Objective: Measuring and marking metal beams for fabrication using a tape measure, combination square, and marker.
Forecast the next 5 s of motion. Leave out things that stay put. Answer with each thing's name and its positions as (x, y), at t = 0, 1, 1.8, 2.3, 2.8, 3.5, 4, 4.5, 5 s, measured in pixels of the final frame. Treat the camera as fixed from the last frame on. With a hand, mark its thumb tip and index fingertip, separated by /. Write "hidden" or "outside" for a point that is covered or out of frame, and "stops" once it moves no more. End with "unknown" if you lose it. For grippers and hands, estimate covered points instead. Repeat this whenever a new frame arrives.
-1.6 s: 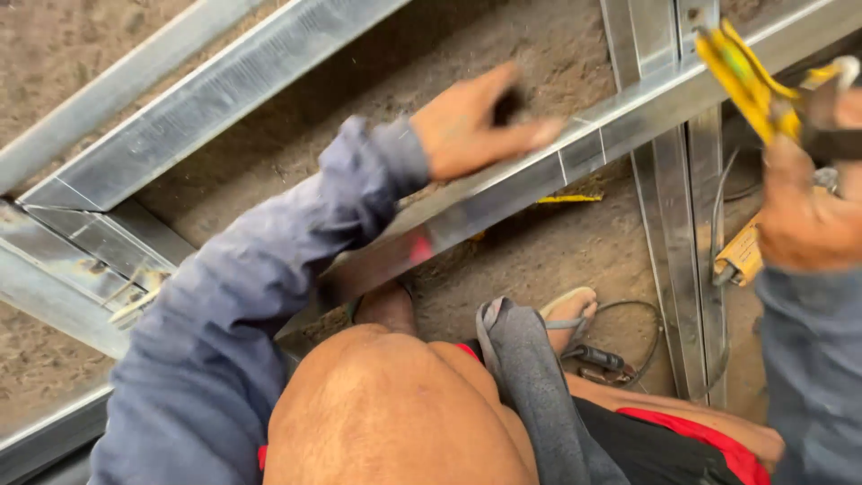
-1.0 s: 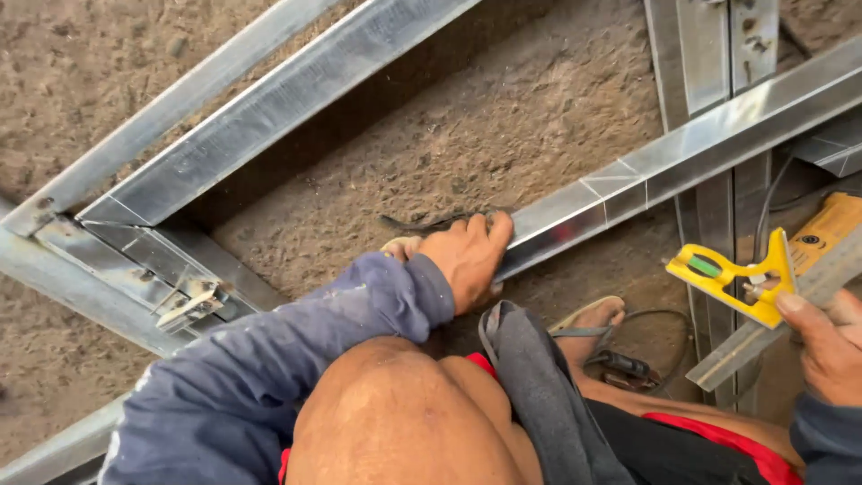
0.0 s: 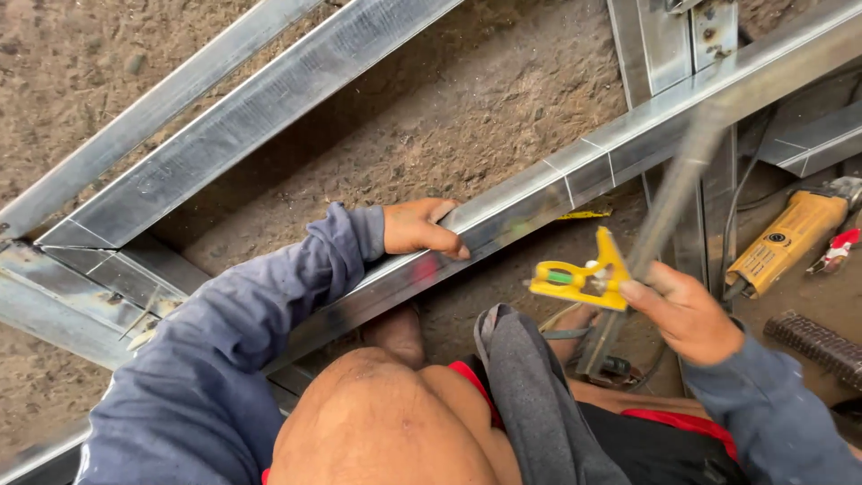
long marked steel rectangular tube: (465, 234) (487, 215) (478, 225) (449, 251) (476, 245) (424, 248) stops
yellow combination square: (620, 276) (681, 276) (679, 284) (676, 265) (658, 211) (572, 172) (558, 259) (785, 177) (555, 186)
white chalk marker stick: hidden hidden hidden hidden hidden (649, 215) (598, 123) (836, 152) (572, 170)
left hand: (458, 251)/(462, 240) (448, 239)/(454, 195) (472, 259)/(482, 188) (474, 229)/(467, 209) (529, 196)/(517, 162) (541, 174)/(503, 168) (522, 242)/(506, 219) (448, 124)/(430, 58) (443, 220)/(408, 150)
right hand: (631, 290)/(616, 278) (697, 292)/(673, 272) (691, 301)/(668, 291) (685, 286)/(667, 269) (681, 217)/(659, 213) (678, 247)/(654, 225) (648, 236)/(584, 137) (822, 209)/(823, 171) (601, 217)/(585, 218)

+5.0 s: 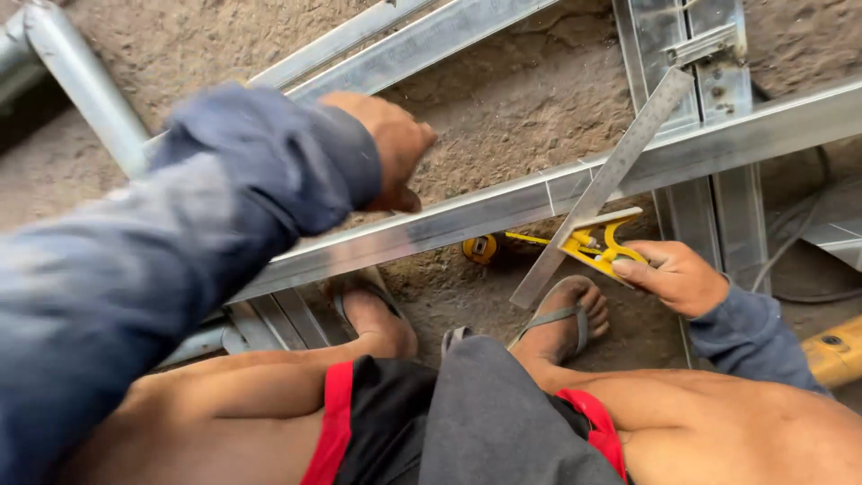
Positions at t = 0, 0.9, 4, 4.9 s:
long marked steel rectangular tube: (411, 233) (484, 223) (444, 238) (510, 225)
yellow combination square: (586, 229) (579, 225) (744, 235) (594, 240)
white chalk marker stick: (607, 217) (605, 213) (740, 280) (623, 228)
left hand: (410, 214)/(402, 161) (470, 255)/(486, 210) (492, 239)/(484, 219) (536, 258)/(496, 208)
right hand: (627, 270)/(616, 269) (623, 265)/(610, 264) (749, 300)/(737, 280) (625, 277)/(619, 270)

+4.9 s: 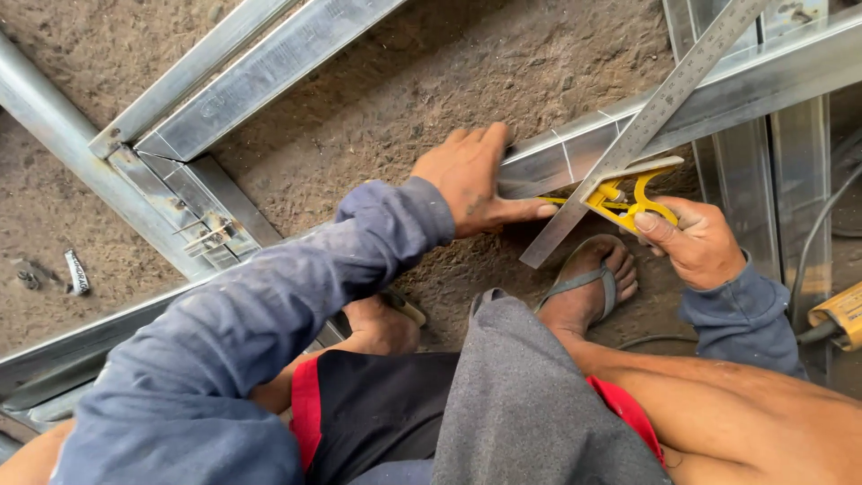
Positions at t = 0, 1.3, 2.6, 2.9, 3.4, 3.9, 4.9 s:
long marked steel rectangular tube: (512, 172) (406, 228) stops
yellow combination square: (609, 182) (617, 200) (626, 177) (621, 166) (628, 168) (611, 168) (603, 177)
white chalk marker stick: (644, 166) (645, 198) (688, 121) (676, 120) (663, 120) (654, 117) (693, 100)
left hand: (552, 216)/(499, 156) (646, 219)/(614, 236) (674, 256)/(635, 252) (649, 237)/(635, 210) (575, 165)/(585, 119) (652, 251)/(658, 204) (667, 201)/(650, 155)
right hand: (646, 223)/(637, 214) (646, 223)/(653, 252) (632, 163)/(658, 113) (627, 161)/(650, 112) (623, 163)/(644, 112) (639, 145)/(637, 112) (698, 138)/(665, 112)

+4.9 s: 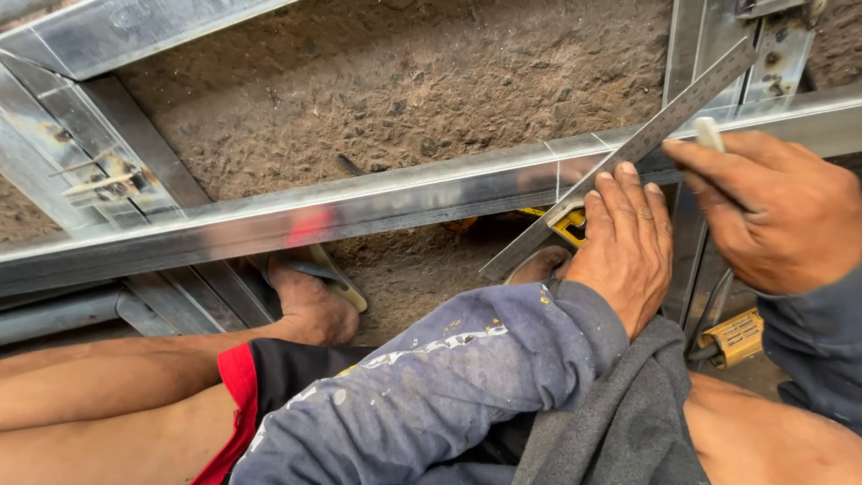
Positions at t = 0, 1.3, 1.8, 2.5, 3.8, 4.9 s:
long marked steel rectangular tube: (357, 206) (357, 206) (357, 206) (357, 206) (453, 138) (576, 113)
yellow combination square: (590, 191) (587, 201) (570, 219) (591, 206) (742, 226) (692, 208)
white chalk marker stick: (708, 135) (604, 158) (568, 190) hidden (724, 264) (666, 243)
left hand: (647, 232)/(645, 180) (661, 240)/(651, 199) (664, 251)/(656, 221) (667, 234)/(658, 192) (434, 206)/(424, 137) (558, 185)/(550, 105)
right hand: (699, 176)/(677, 141) (641, 174)/(634, 153) (602, 206)/(590, 192) (694, 158)/(666, 137) (713, 272)/(712, 263) (656, 253)/(659, 242)

